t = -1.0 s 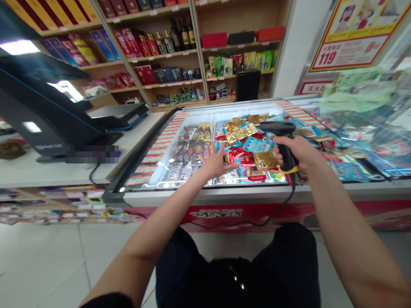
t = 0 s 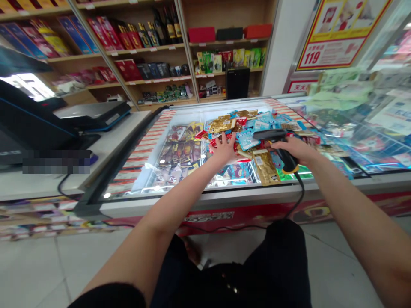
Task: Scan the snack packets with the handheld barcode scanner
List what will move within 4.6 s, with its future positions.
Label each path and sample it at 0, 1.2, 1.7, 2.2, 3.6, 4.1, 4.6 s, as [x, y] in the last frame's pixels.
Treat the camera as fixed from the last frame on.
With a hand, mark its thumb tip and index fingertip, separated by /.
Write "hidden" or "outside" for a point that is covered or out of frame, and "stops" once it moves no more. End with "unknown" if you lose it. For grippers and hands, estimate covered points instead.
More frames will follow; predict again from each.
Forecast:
black handheld barcode scanner: [277, 145] [219, 124] [203, 130] [193, 140] [197, 137] [207, 131] [220, 126]
heap of assorted snack packets: [247, 139] [231, 136] stops
red snack packet: hidden [203, 135] [178, 140] [170, 141] [156, 152] [154, 151] [153, 151]
left hand: [247, 158]/[235, 134] [204, 137]/[202, 132] [175, 133]/[175, 133] [168, 134]/[168, 133] [153, 147]/[151, 145] [171, 139]/[168, 136] [217, 141]/[211, 138]
right hand: [271, 148]/[270, 145] [214, 122]/[213, 127] [196, 130]/[199, 135] [188, 144]/[193, 151] [192, 138]/[197, 146] [202, 133]/[205, 137] [216, 128]/[218, 132]

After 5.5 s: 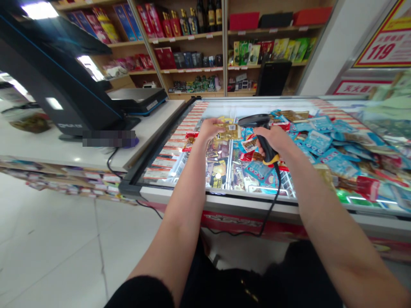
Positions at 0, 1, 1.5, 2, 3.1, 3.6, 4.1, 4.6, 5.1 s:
black handheld barcode scanner: [259, 130] [260, 130] [261, 129] [263, 128] [286, 120] [253, 133] [248, 138] stops
gold snack packet: [228, 132] [230, 132] [215, 129] hidden [206, 143] stops
blue snack packet: hidden hidden hidden hidden [248, 139] [225, 131] stops
left hand: [224, 131]/[223, 125] [225, 132]/[223, 126] [209, 125]/[208, 123] unknown
right hand: [253, 132]/[258, 139] [253, 133]/[258, 141] [255, 130]/[259, 137] [256, 129]/[258, 133] [279, 120]/[282, 126] [246, 136]/[253, 142] [242, 141]/[248, 148] stops

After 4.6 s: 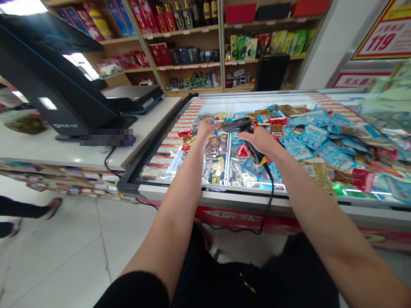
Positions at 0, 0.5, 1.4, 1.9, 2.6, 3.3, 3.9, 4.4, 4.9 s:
black handheld barcode scanner: [244, 133] [245, 134] [266, 122] [275, 119] [268, 124] [251, 132] [248, 134] [249, 135] [253, 131]
blue snack packet: [219, 128] [219, 128] [202, 134] [197, 133] stops
red snack packet: hidden hidden hidden [255, 138] [240, 135] [217, 123] [217, 123] [217, 124] [208, 139]
left hand: [222, 124]/[220, 123] [221, 125]/[219, 124] [204, 132]/[191, 128] [252, 146]/[252, 140] [233, 140]/[229, 134] [217, 115]/[212, 116] [218, 115]/[213, 116] [217, 116]/[213, 117] [211, 133]/[210, 129]
right hand: [239, 137]/[245, 146] [239, 137]/[245, 146] [259, 123]/[262, 128] [268, 120]/[269, 125] [260, 125]/[264, 131] [245, 135]/[253, 141] [243, 140]/[249, 141] [243, 140]/[250, 143] [248, 133]/[252, 137]

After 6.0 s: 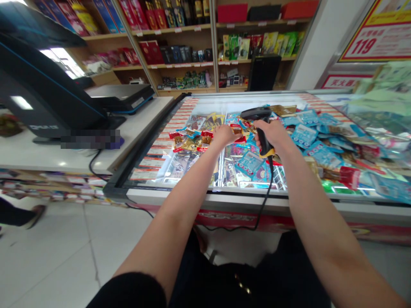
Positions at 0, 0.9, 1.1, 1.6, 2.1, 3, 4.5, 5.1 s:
black handheld barcode scanner: [259, 123] [250, 128] [250, 128] [251, 127] [252, 126] [258, 123] [258, 124] [251, 124]
red snack packet: [238, 133] [222, 132] [222, 132] [222, 131] [220, 128] [207, 135] [199, 132] [199, 132]
left hand: [242, 136]/[231, 131] [229, 137]/[227, 133] [229, 137]/[225, 134] [228, 137]/[224, 133] [226, 134]/[223, 130] [208, 126]/[204, 123] [226, 131]/[223, 127] [228, 129]/[223, 127]
right hand: [253, 124]/[256, 130] [244, 128]/[247, 135] [244, 128]/[247, 135] [245, 127]/[247, 134] [245, 126]/[249, 134] [253, 123]/[254, 130] [253, 122]/[255, 128] [247, 122]/[247, 129]

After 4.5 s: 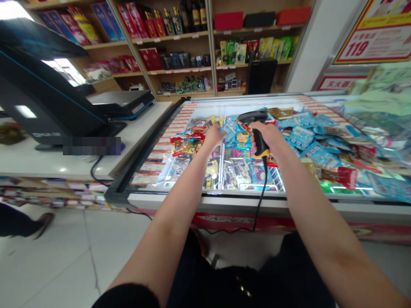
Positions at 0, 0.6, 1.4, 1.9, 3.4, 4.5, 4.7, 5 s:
black handheld barcode scanner: [256, 127] [249, 128] [248, 128] [252, 127] [273, 118] [260, 123] [257, 124] [247, 131]
blue snack packet: [229, 130] [228, 131] [228, 131] hidden [191, 137] stops
blue snack packet: hidden hidden hidden hidden [252, 124] [243, 131] [236, 129] [221, 129]
right hand: [251, 125]/[253, 131] [245, 125]/[246, 133] [244, 125]/[245, 133] [248, 124]/[248, 132] [269, 115]/[269, 121] [257, 121]/[257, 127] [253, 123]/[254, 129] [240, 130]/[245, 138]

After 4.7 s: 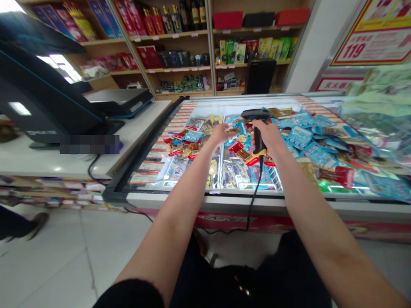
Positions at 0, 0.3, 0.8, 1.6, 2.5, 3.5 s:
black handheld barcode scanner: [257, 124] [247, 130] [240, 136] [240, 137] [251, 127] [257, 123]
blue snack packet: [236, 128] [221, 128] [214, 127] [214, 128] [196, 135] [193, 136]
red snack packet: [238, 150] [238, 150] [238, 150] [238, 150] [238, 150] [233, 142]
left hand: [233, 134]/[229, 130] [223, 126]/[219, 125] [218, 125]/[213, 123] [220, 124]/[214, 122] [193, 134]/[186, 129] [235, 149]/[224, 125]
right hand: [253, 123]/[253, 129] [240, 130]/[245, 138] [234, 138]/[241, 147] [234, 138]/[241, 147] [245, 126]/[248, 135] [253, 122]/[254, 127]

